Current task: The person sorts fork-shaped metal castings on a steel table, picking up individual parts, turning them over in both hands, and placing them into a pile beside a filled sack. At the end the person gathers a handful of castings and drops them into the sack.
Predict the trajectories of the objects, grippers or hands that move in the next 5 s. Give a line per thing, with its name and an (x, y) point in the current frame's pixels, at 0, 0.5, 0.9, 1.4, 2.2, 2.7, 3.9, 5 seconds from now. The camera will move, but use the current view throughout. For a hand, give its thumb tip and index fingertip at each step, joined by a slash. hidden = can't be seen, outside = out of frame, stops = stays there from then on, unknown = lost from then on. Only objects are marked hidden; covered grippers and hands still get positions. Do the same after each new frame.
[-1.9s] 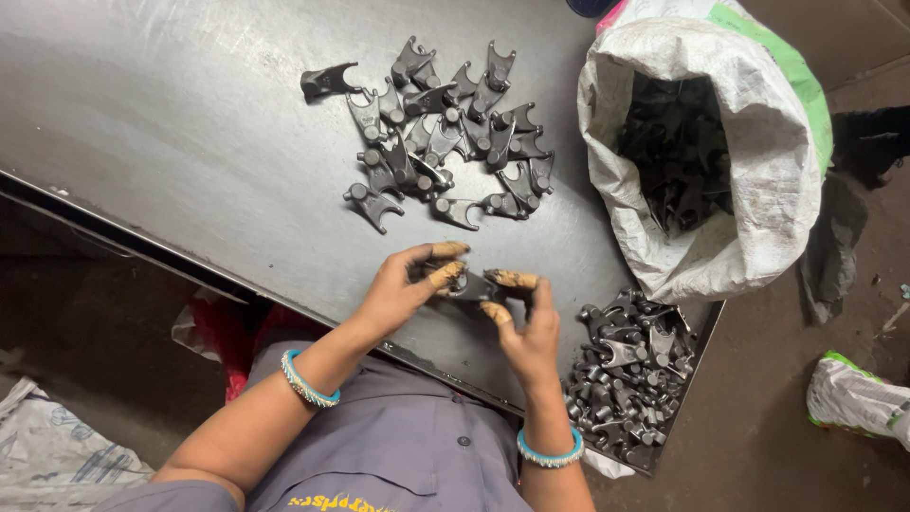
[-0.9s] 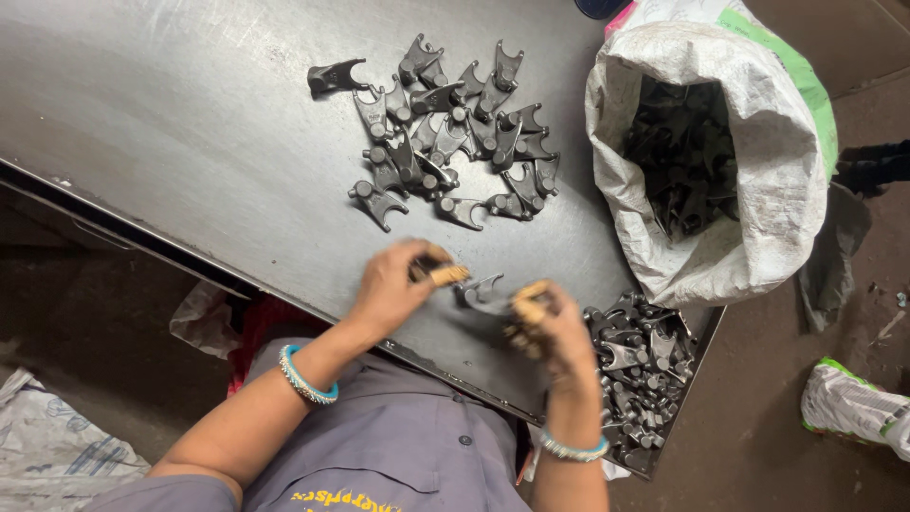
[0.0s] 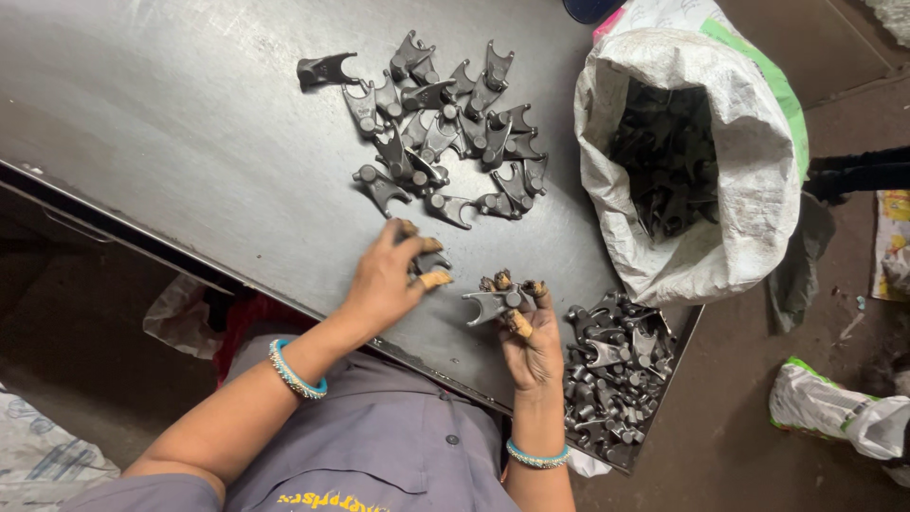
grey forked metal casting: (429, 262) (448, 272) (448, 272) (448, 272) (448, 272) hidden hidden hidden
grey forked metal casting: (381, 188) (381, 188) (381, 188) (381, 188) (383, 214) hidden hidden hidden
dark forked metal casting: (324, 71) (324, 71) (324, 71) (324, 71) (378, 171) hidden hidden hidden
grey forked metal casting: (496, 205) (496, 205) (496, 205) (496, 205) (502, 242) (495, 300) hidden hidden
grey forked metal casting: (451, 209) (451, 209) (451, 209) (451, 209) (451, 209) (485, 249) hidden hidden
left hand: (446, 277)/(435, 244) (467, 287)/(473, 282) (458, 274)/(468, 272) (457, 249)/(437, 227) (383, 227)/(404, 134) (441, 251)/(452, 209) (426, 302)/(422, 225) (463, 267)/(456, 249)
right hand: (515, 312)/(530, 280) (508, 313)/(523, 276) (504, 301)/(499, 295) (520, 289)/(518, 287) (498, 258)/(524, 232) (517, 310)/(535, 272) (477, 262)/(502, 223) (559, 307)/(563, 282)

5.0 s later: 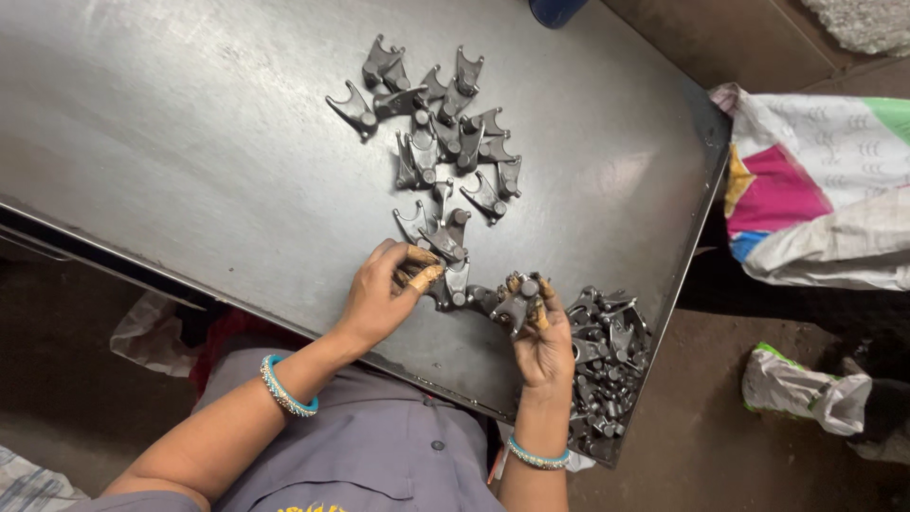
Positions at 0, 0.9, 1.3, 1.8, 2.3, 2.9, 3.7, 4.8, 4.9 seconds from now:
left hand: (441, 268)/(434, 250) (453, 275)/(466, 269) (468, 298)/(470, 270) (484, 289)/(478, 278) (447, 245)/(451, 241) (437, 285)/(443, 274) (430, 282)/(433, 272) (418, 261)/(422, 262) (429, 262)/(434, 265)
right hand: (536, 303)/(540, 278) (509, 300)/(517, 281) (494, 301)/(511, 281) (477, 343)/(495, 312) (480, 323)/(502, 298) (443, 336)/(468, 310) (435, 338)/(461, 315) (497, 308)/(522, 282) (517, 320)/(540, 288)

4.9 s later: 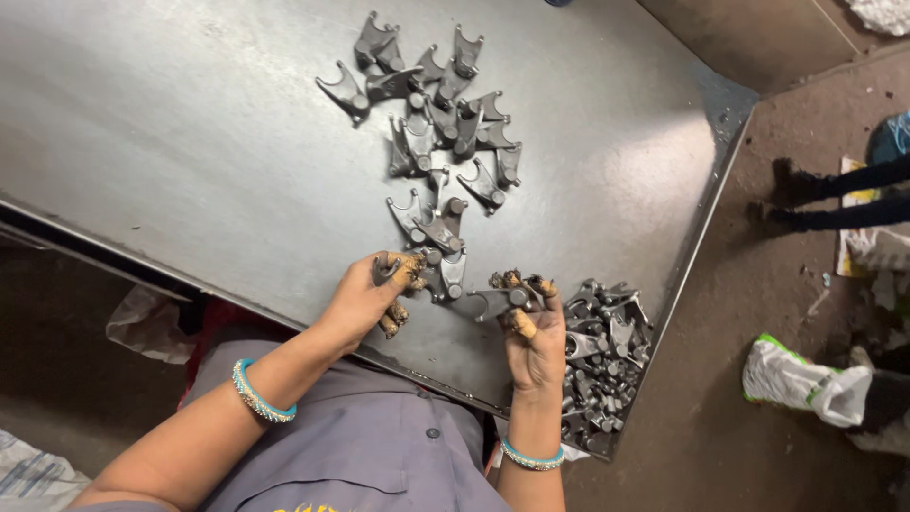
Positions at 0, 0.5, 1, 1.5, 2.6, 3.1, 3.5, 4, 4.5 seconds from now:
handful of forked metal castings: hidden hidden (387, 268) (392, 288) (384, 276) (390, 289) (406, 301) (372, 263) (405, 285)
left hand: (424, 253)/(430, 256) (445, 256)/(454, 266) (397, 206)/(416, 203) (408, 230)/(429, 237) (399, 218)/(422, 220) (399, 239)/(434, 237) (423, 248)/(457, 244) (385, 223)/(408, 206) (434, 261)/(453, 231)
right hand: (516, 313)/(540, 281) (518, 310)/(535, 284) (455, 289)/(489, 268) (532, 316)/(524, 293) (472, 296)/(497, 271) (531, 304)/(522, 285) (497, 299)/(498, 285) (434, 283)/(452, 256) (515, 312)/(528, 276)

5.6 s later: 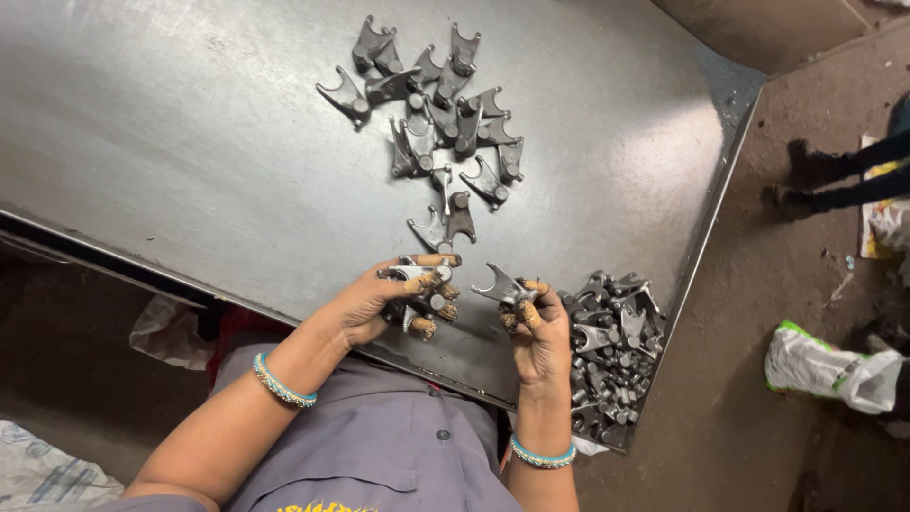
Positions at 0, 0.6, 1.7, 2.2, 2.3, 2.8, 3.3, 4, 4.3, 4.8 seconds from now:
brownish forked metal casting: (459, 218) (459, 218) (481, 245) (481, 280) (485, 283) (517, 301) (442, 284) hidden hidden hidden
grey forked metal casting: (431, 232) (431, 232) (431, 232) (431, 232) (431, 232) (431, 232) (455, 251) (485, 274) (503, 292) (426, 271)
handful of forked metal castings: (419, 292) (396, 267) (394, 257) (398, 271) (396, 274) (425, 284) (428, 293) (383, 270) (400, 282) (411, 280)
left hand: (447, 267)/(475, 247) (398, 219)/(422, 230) (415, 219)/(437, 207) (425, 235)/(446, 227) (427, 241)/(446, 232) (449, 251)/(470, 241) (435, 245)/(478, 244) (368, 198)/(434, 213) (395, 215)/(455, 230) (402, 207)/(473, 226)
right hand: (522, 299)/(529, 282) (674, 456)/(700, 481) (463, 241)/(486, 225) (476, 293)/(502, 265) (478, 294)/(506, 271) (528, 308)/(516, 292) (460, 303)/(478, 279) (472, 283)/(494, 263) (514, 297)/(502, 280) (459, 279)/(472, 259)

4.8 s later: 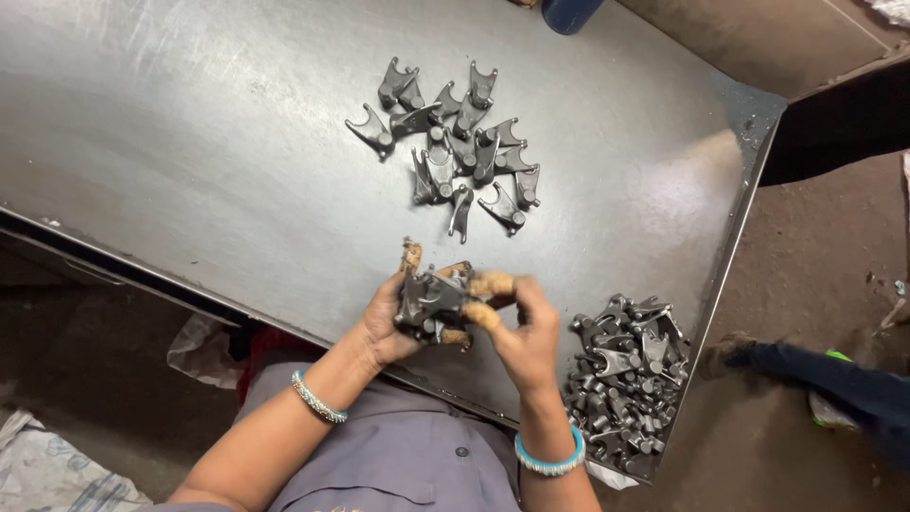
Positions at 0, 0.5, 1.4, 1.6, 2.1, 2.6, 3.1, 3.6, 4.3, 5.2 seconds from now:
grey forked metal casting: (503, 209) (500, 249) (527, 314) (523, 306) (430, 276) hidden hidden hidden hidden hidden
grey forked metal casting: (461, 212) (461, 212) (461, 212) (461, 212) (461, 212) (477, 258) (477, 280) (483, 299) (519, 308) (429, 295)
handful of forked metal castings: (431, 302) (420, 298) (428, 310) (430, 310) (410, 293) (384, 285) (390, 296) (387, 297) (407, 304) (420, 298)
left hand: (422, 233)/(490, 250) (390, 232)/(467, 236) (409, 244)/(474, 257) (410, 246)/(479, 259) (369, 240)/(449, 226) (333, 226)/(421, 218) (342, 231)/(427, 229) (335, 240)/(435, 223) (363, 246)/(451, 240) (378, 243)/(452, 237)
right hand: (477, 301)/(489, 281) (488, 258)/(507, 251) (537, 321)/(521, 298) (537, 315)/(530, 298) (468, 275)/(467, 257) (468, 265)/(484, 236) (483, 294)/(487, 255) (476, 315)/(506, 283) (534, 314)/(521, 296) (461, 330)/(476, 310)

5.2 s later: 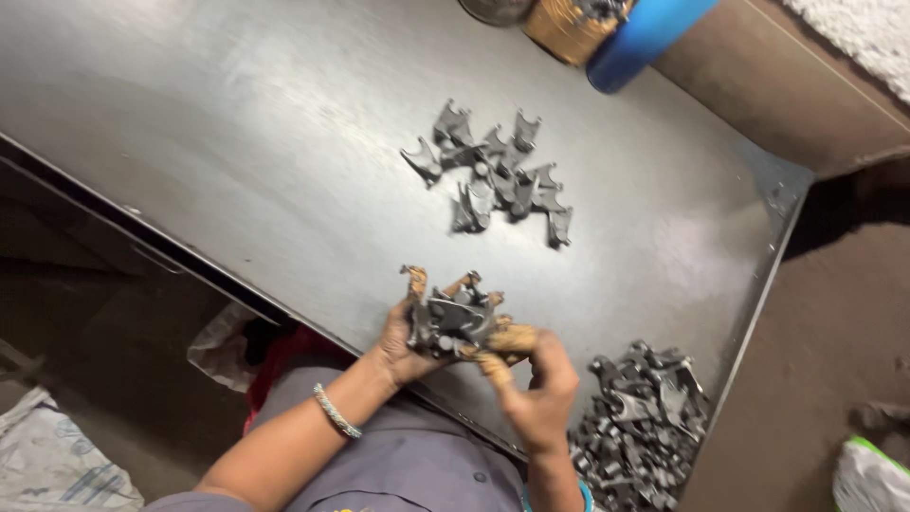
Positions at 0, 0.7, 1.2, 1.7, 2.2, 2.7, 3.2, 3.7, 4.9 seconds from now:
handful of forked metal castings: (452, 321) (375, 284) (402, 272) (449, 287) (444, 296) (457, 318) (439, 321) (434, 319) (423, 318)
grey forked metal casting: (479, 203) (491, 255) (499, 286) hidden hidden hidden hidden hidden hidden
grey forked metal casting: hidden hidden hidden (527, 333) (560, 342) (550, 334) (479, 287) stops
grey forked metal casting: hidden hidden hidden hidden (516, 317) (516, 317) (516, 317) (516, 317) (554, 346)
left hand: (421, 265)/(487, 268) (321, 230)/(402, 200) (350, 216)/(434, 198) (413, 227)/(486, 212) (414, 240)/(485, 225) (428, 255)/(502, 249) (406, 256)/(484, 249) (401, 255)/(481, 260) (389, 257)/(462, 262)
right hand: (486, 358)/(503, 341) (410, 157)/(429, 103) (502, 303)/(489, 268) (509, 333)/(532, 319) (572, 357)/(577, 335) (574, 351)/(563, 334) (535, 319)/(543, 297) (504, 366)/(541, 334) (522, 368)/(567, 351)

